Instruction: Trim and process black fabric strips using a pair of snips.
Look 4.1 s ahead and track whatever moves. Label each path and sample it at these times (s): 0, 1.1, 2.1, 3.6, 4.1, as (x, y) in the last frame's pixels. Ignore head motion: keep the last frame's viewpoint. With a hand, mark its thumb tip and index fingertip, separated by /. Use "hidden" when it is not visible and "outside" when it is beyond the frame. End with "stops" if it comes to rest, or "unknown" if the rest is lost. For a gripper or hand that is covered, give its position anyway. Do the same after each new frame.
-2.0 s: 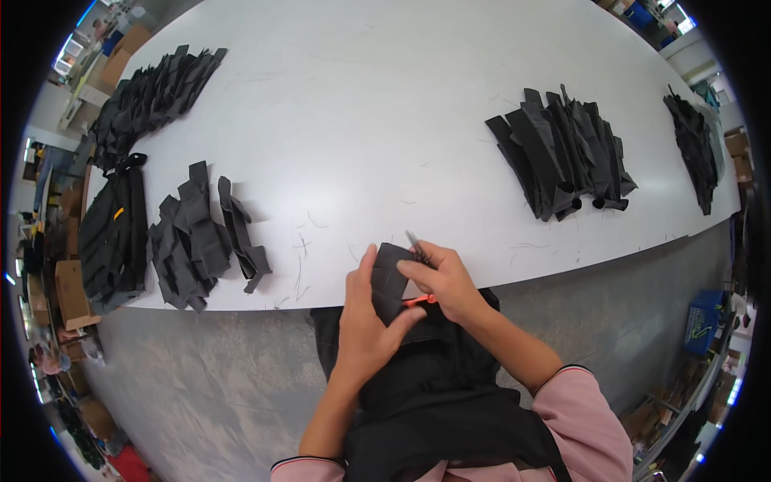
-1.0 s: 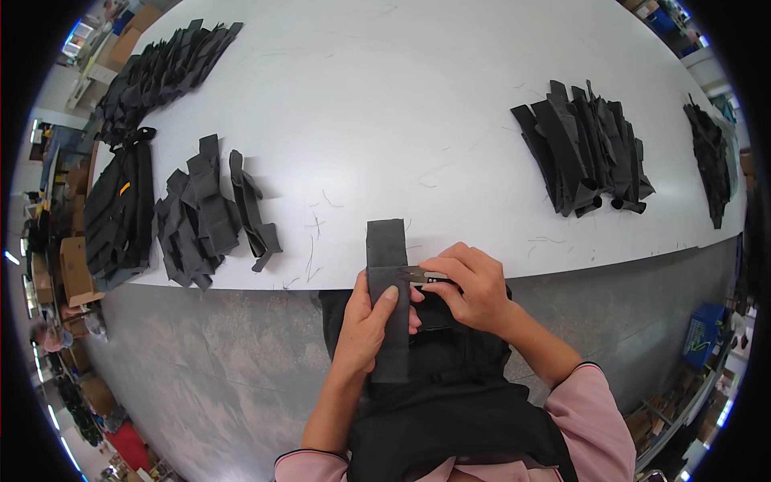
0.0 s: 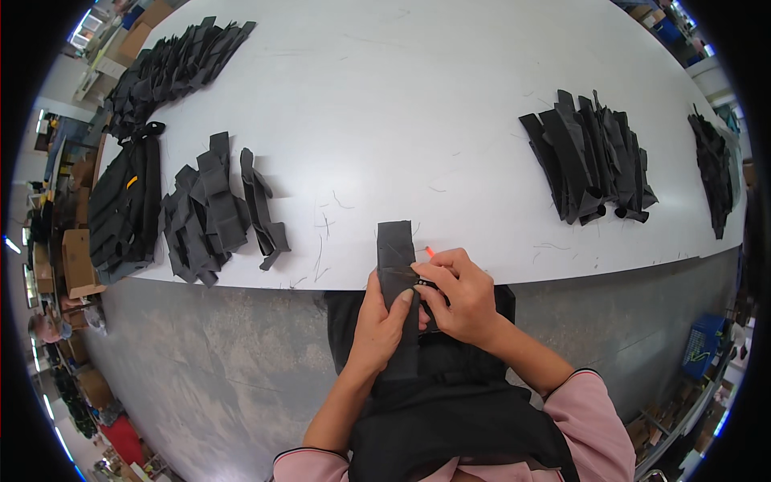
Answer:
dark gray fabric strip with loops: (398, 295) (405, 297) (403, 288) (398, 279) (399, 282)
black thread snips with orange cord: (422, 280) (420, 288) (431, 305) (432, 293) (444, 288)
left hand: (408, 290)/(406, 274) (422, 299)/(414, 279) (398, 282)/(394, 269) (397, 287)/(400, 269) (399, 289)/(398, 268)
right hand: (424, 285)/(420, 267) (421, 293)/(418, 273) (417, 301)/(412, 288) (444, 300)/(436, 284) (445, 297)/(440, 282)

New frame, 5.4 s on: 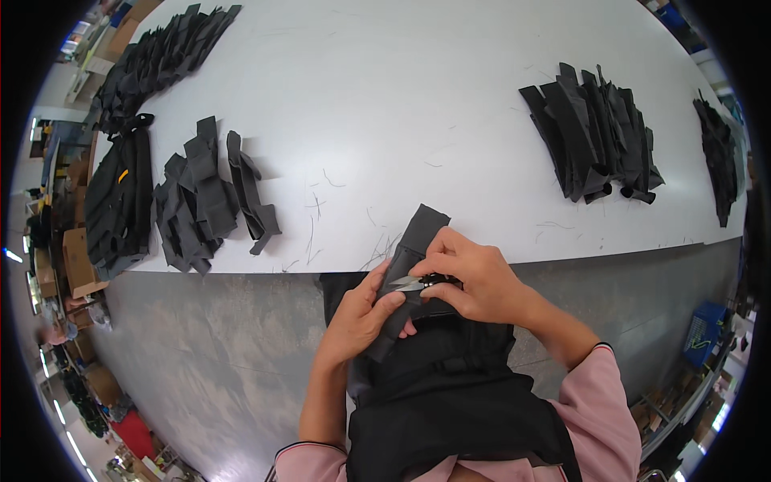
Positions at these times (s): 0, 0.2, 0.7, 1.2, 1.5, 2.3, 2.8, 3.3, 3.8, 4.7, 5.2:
dark gray fabric strip with loops: (404, 275) (404, 276) (398, 267) (398, 273) (400, 273) (411, 275) (412, 275) (395, 253) (374, 241) (372, 233) (378, 239)
black thread snips with orange cord: (422, 282) (417, 286) (452, 258) (438, 249) (454, 251) (420, 253) (420, 254) (433, 227) (433, 260) (422, 306) (424, 308)
left hand: (402, 292)/(400, 260) (405, 295)/(403, 262) (400, 281)/(393, 252) (402, 285)/(401, 256) (406, 285)/(399, 246) (416, 288)/(405, 246) (414, 290)/(399, 247) (392, 256)/(401, 241) (356, 241)/(383, 235) (360, 223)/(375, 221) (363, 225)/(384, 225)
right hand: (430, 289)/(421, 273) (429, 289)/(416, 274) (450, 270)/(449, 248) (447, 257)/(447, 238) (449, 258)/(449, 237) (440, 263)/(424, 240) (442, 267)/(421, 242) (430, 234)/(422, 215) (439, 267)/(429, 248) (436, 314)/(422, 297) (440, 314)/(428, 301)

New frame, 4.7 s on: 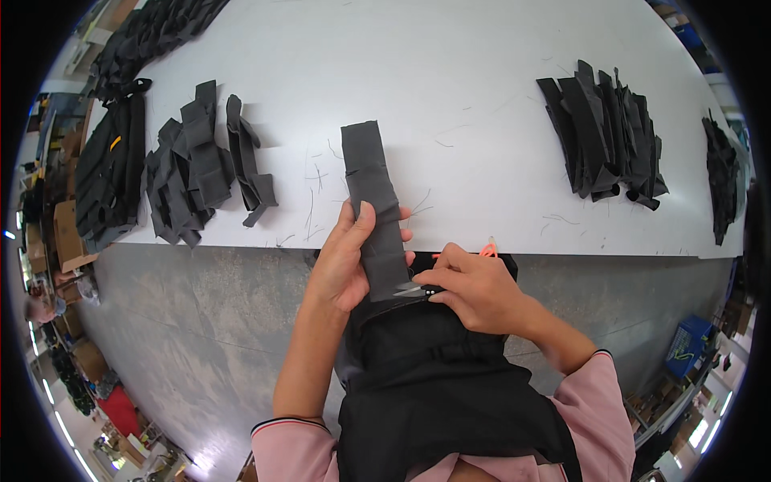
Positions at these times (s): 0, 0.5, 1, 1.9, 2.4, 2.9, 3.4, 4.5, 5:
dark gray fabric strip with loops: (377, 210) (382, 217) (379, 210) (384, 209) (349, 215) (349, 216) (350, 215) (361, 211) (363, 209)
black thread snips with orange cord: (424, 290) (427, 293) (420, 291) (412, 290) (440, 265) (428, 280) (430, 281) (433, 266) (432, 270)
left hand: (366, 198)/(380, 197) (368, 201)/(388, 203) (361, 197)/(385, 197) (368, 194)/(388, 195) (317, 202)/(353, 188) (319, 205)/(352, 190) (316, 206)/(351, 193) (341, 195)/(353, 187) (346, 196)/(359, 189)
right hand: (438, 299)/(426, 281) (443, 300)/(432, 286) (435, 299)/(420, 284) (434, 291)/(414, 283) (443, 279)/(441, 254) (423, 290)/(419, 266) (431, 290)/(422, 270) (433, 273)/(435, 250) (434, 279)/(434, 257)

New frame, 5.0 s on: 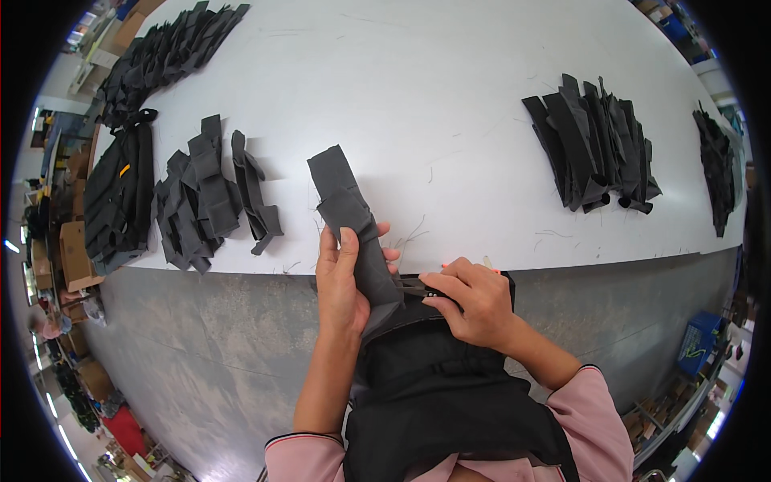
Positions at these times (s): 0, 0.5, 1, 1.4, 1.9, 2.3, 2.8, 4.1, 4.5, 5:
dark gray fabric strip with loops: (361, 237) (369, 239) (375, 239) (378, 242) (404, 262) (418, 260) (412, 269) (387, 307) stops
black thread snips with orange cord: (428, 290) (429, 291) (419, 295) (408, 299) (427, 287) (460, 210) (415, 214) (447, 278) (431, 278) (439, 276)
left hand: (345, 225)/(357, 218) (360, 230)/(366, 222) (363, 233)/(370, 220) (361, 232)/(378, 223) (408, 295)/(377, 230) (420, 299)/(398, 274) (426, 297)/(403, 287) (393, 287)/(388, 270) (388, 282)/(383, 271) (388, 283)/(383, 273)
right hand: (430, 299)/(428, 279) (435, 299)/(433, 282) (425, 306)/(423, 288) (416, 308)/(417, 296) (428, 282)/(414, 253) (436, 213)/(433, 229) (397, 231)/(397, 243) (443, 290)/(452, 269) (431, 286)/(440, 271) (437, 285)/(447, 270)

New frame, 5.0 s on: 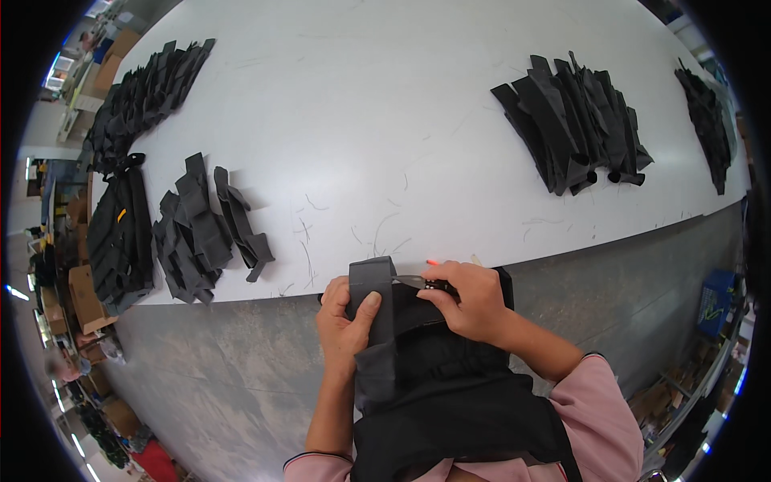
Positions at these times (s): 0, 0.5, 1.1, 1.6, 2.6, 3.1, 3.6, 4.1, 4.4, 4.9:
dark gray fabric strip with loops: (377, 323) (388, 318) (356, 289) (348, 260) (356, 288) (366, 289) (369, 288) stops
black thread snips with orange cord: (423, 283) (408, 286) (424, 310) (420, 272) (401, 274) (395, 280) (395, 278) (397, 278) (409, 281) (390, 287)
left hand: (376, 295)/(371, 286) (399, 305)/(383, 286) (329, 237)/(339, 259) (335, 274)/(319, 251) (352, 284)/(350, 287) (358, 285)/(357, 289) (361, 283)/(360, 290) (364, 282)/(362, 287) (367, 282)/(364, 288) (378, 285)/(371, 290)
right hand: (423, 292)/(430, 277) (406, 299)/(411, 277) (411, 326)/(415, 292) (403, 287)/(401, 282) (398, 287)/(399, 263) (399, 285)/(396, 270) (399, 283)/(397, 267) (398, 284)/(397, 267) (406, 285)/(404, 270) (397, 293)/(387, 276)

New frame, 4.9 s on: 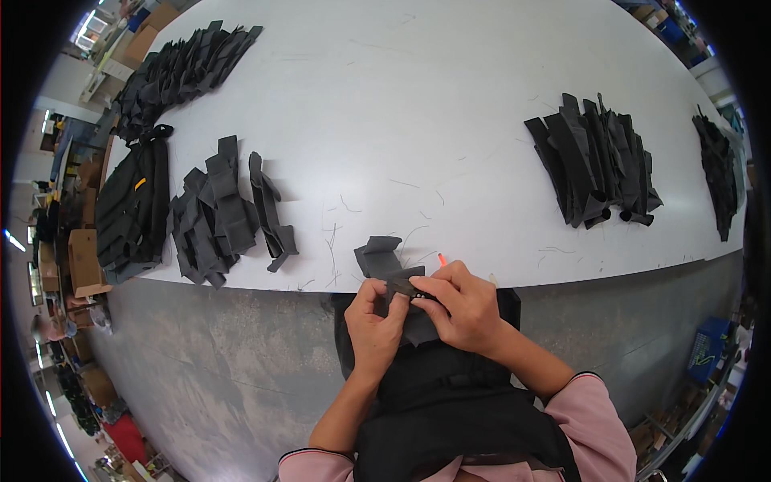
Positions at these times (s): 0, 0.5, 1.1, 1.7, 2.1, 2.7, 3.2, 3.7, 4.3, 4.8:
dark gray fabric strip with loops: (395, 287) (395, 282) (401, 284) (396, 286) (399, 290) (403, 289) stops
black thread snips with orange cord: (417, 292) (422, 294) (426, 294) (427, 296) (432, 296) (435, 299) (457, 280) (433, 280) (427, 288) (430, 290)
left hand: (403, 289)/(395, 293) (407, 291)/(396, 296) (408, 293)/(398, 295) (410, 297)/(397, 300) (412, 298)/(400, 298) (417, 302)/(403, 300) (420, 299)/(410, 299) (417, 296)/(410, 289) stops
right hand: (421, 299)/(417, 280) (422, 300)/(421, 282) (427, 301)/(427, 283) (431, 301)/(431, 284) (436, 304)/(436, 287) (439, 305)/(439, 289) (452, 291)/(454, 275) (414, 288)/(423, 282) (435, 296)/(431, 274) (436, 299)/(434, 278)

